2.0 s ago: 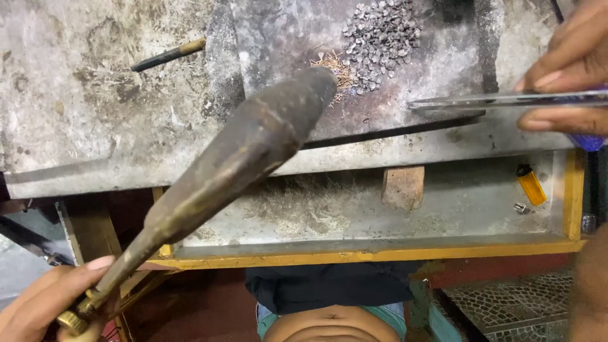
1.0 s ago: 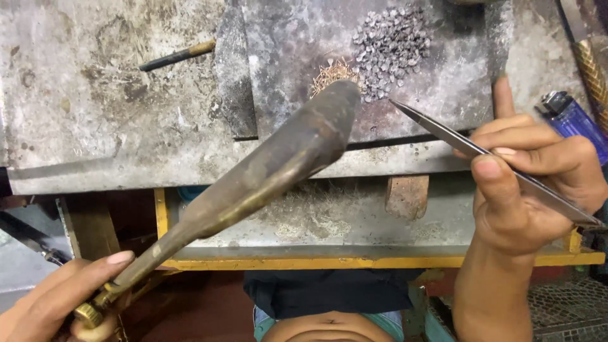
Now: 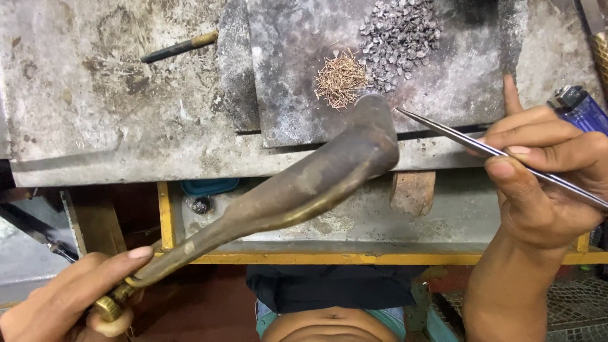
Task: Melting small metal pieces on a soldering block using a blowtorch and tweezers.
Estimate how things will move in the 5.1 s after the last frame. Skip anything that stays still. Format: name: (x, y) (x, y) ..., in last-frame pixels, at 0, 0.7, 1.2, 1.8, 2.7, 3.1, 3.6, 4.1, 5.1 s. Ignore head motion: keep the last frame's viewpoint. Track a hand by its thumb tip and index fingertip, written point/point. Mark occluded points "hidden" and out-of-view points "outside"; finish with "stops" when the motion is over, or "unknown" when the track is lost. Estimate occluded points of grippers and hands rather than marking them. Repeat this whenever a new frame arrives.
brass blowtorch: (271, 204) (299, 203) (303, 201) (297, 205) (304, 203) stops
steel tweezers: (503, 157) (499, 166) (497, 166) stops
left hand: (116, 310)/(140, 249) (139, 269)/(184, 238) (136, 263)/(185, 237) (126, 292)/(173, 239) (137, 280)/(182, 238) (134, 280)/(185, 239) (138, 273)/(187, 236) (125, 287)/(179, 235) (134, 272)/(183, 236)
right hand: (496, 158)/(528, 164) (491, 168)/(516, 169) (492, 166)/(514, 167) (494, 168)/(506, 167) stops

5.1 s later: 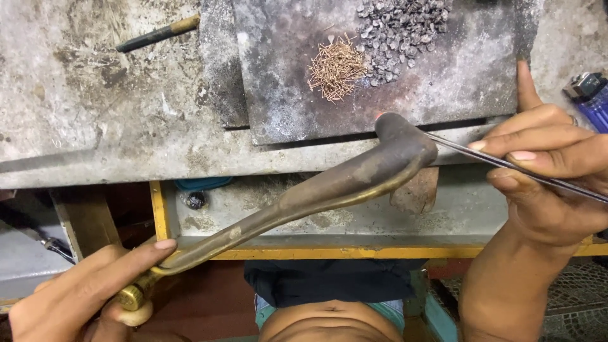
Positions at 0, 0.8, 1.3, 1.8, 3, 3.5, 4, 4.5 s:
brass blowtorch: (296, 200) (278, 202) (263, 202) (285, 203) (297, 197) (283, 198) (264, 196) (246, 193)
steel tweezers: (505, 164) (505, 165) (511, 152) (509, 157) stops
left hand: (117, 282)/(170, 242) (113, 301)/(154, 244) (106, 302)/(143, 245) (116, 313)/(165, 245) (108, 286)/(174, 238) (103, 307)/(157, 243) (119, 302)/(146, 243) (110, 295)/(137, 243)
right hand: (502, 168)/(520, 164) (500, 169)/(520, 166) (543, 162)/(543, 161) (514, 166)/(534, 159) (506, 165)/(519, 161) (507, 165)/(526, 163) (508, 166)/(533, 164) (502, 171)/(535, 158)

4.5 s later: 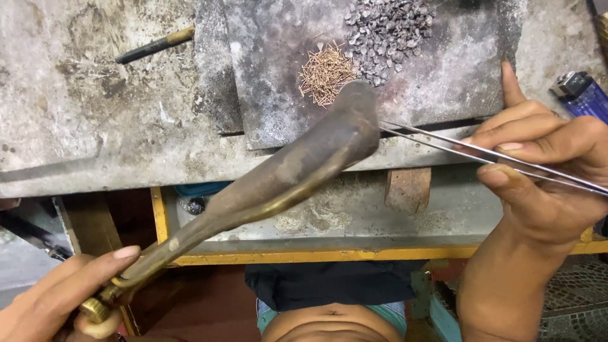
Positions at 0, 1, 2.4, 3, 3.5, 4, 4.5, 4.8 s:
brass blowtorch: (242, 197) (207, 171) (213, 176) (211, 182) (265, 201) (278, 196) (261, 194) (252, 191)
steel tweezers: (494, 158) (607, 97) (500, 143) (511, 155) (523, 154) stops
small metal piece: hidden hidden (361, 87) (376, 115) stops
left hand: (110, 299)/(136, 247) (85, 296)/(110, 252) (82, 279)/(114, 242) (83, 286)/(114, 252) (128, 285)/(156, 242) (129, 298)/(167, 237) (115, 278)/(153, 245) (108, 278)/(145, 241)
right hand: (489, 168)/(520, 155) outside (454, 131)/(489, 133) (484, 155)/(525, 150) (482, 151)/(528, 148) (494, 150)/(527, 146) stops

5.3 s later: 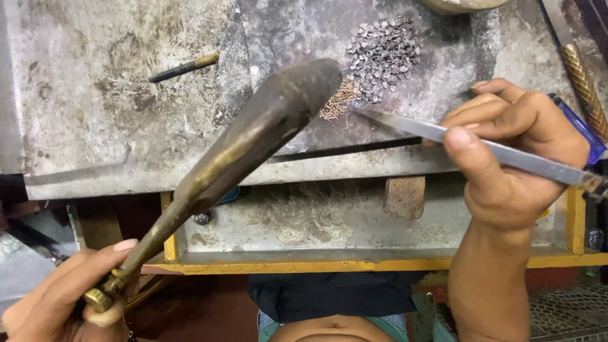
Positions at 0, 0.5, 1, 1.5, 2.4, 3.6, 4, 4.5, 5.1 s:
brass blowtorch: (214, 177) (207, 171) (213, 174) (218, 174) (216, 173) (286, 201) (287, 199) (291, 199) (286, 206)
steel tweezers: (480, 147) (479, 138) (480, 129) (515, 132) (512, 100) (502, 161) (497, 162) (494, 159) (490, 158)
left hand: (98, 270)/(128, 240) (109, 276)/(122, 239) (102, 260)/(129, 237) (106, 266)/(134, 236) (118, 273)/(134, 237) (156, 276)/(182, 237) (157, 261)/(188, 235) (158, 265)/(190, 235) (124, 273)/(186, 242)
right hand: (454, 124)/(485, 145) (453, 108)/(480, 130) (449, 102)/(481, 127) (525, 121)/(552, 124) (511, 74)/(550, 79) (481, 163)/(509, 163) (480, 168)/(507, 160) (481, 165)/(506, 155) (476, 165)/(504, 156)

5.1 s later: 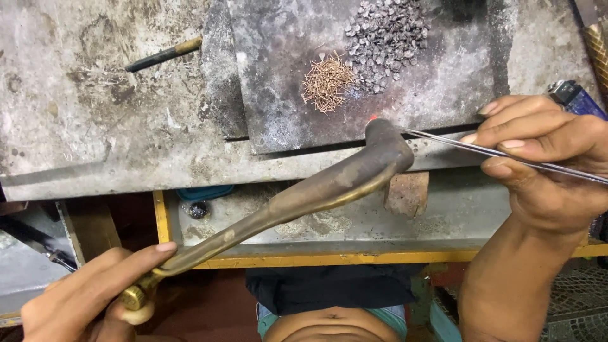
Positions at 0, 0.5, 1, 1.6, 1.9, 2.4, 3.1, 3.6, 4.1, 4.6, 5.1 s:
brass blowtorch: (281, 205) (286, 201) (287, 202) (266, 200) (252, 198) (233, 196) (208, 188) (219, 183) (226, 189) (275, 208) (285, 204)
steel tweezers: (503, 155) (502, 156) (502, 156) (503, 155) (502, 156) (504, 157) (586, 2) (509, 143) (512, 139) (508, 148) (505, 156)
small metal piece: hidden hidden hidden hidden hidden hidden hidden (377, 90) (375, 92) (376, 107) (376, 123)
left hand: (106, 283)/(173, 247) (135, 264)/(176, 244) (137, 262)/(176, 243) (117, 280)/(157, 242) (112, 299)/(148, 244) (111, 293)/(137, 243) (88, 290)/(115, 256) (86, 276)/(123, 248) (101, 279)/(128, 251) (138, 300)/(170, 250) (140, 272)/(176, 247)
right hand: (487, 162)/(518, 152) (489, 162)/(519, 154) (486, 160)/(519, 153) (489, 163)/(520, 154) (487, 163)/(521, 155) (488, 163)/(520, 155) outside (499, 115)/(524, 139) (495, 116)/(527, 133) (503, 155)/(531, 145) (492, 166)/(524, 147)

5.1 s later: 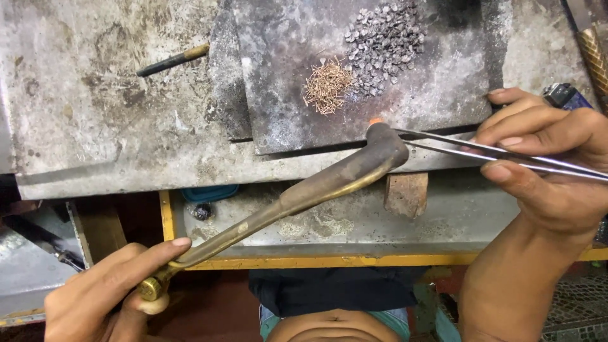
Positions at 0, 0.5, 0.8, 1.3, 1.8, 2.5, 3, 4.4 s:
brass blowtorch: (287, 202) (291, 200) (294, 211) (245, 206) (246, 202) (242, 204) (238, 199) (244, 204)
steel tweezers: (500, 156) (497, 157) (500, 141) (490, 155) (487, 158) (481, 169) (520, 136) (484, 154)
left hand: (148, 265)/(182, 242) (146, 255)/(186, 240) (138, 270)/(187, 239) (109, 300)/(144, 241) (114, 292)/(146, 235) (113, 285)/(144, 232) (119, 290)/(144, 235) (116, 289)/(146, 244)
right hand: (488, 166)/(518, 147) (484, 164)/(521, 149) (518, 151)/(537, 132) (492, 164)/(520, 148) (478, 167)/(497, 156) (472, 181)/(489, 167) (563, 127)/(560, 142) (475, 166)/(507, 149)

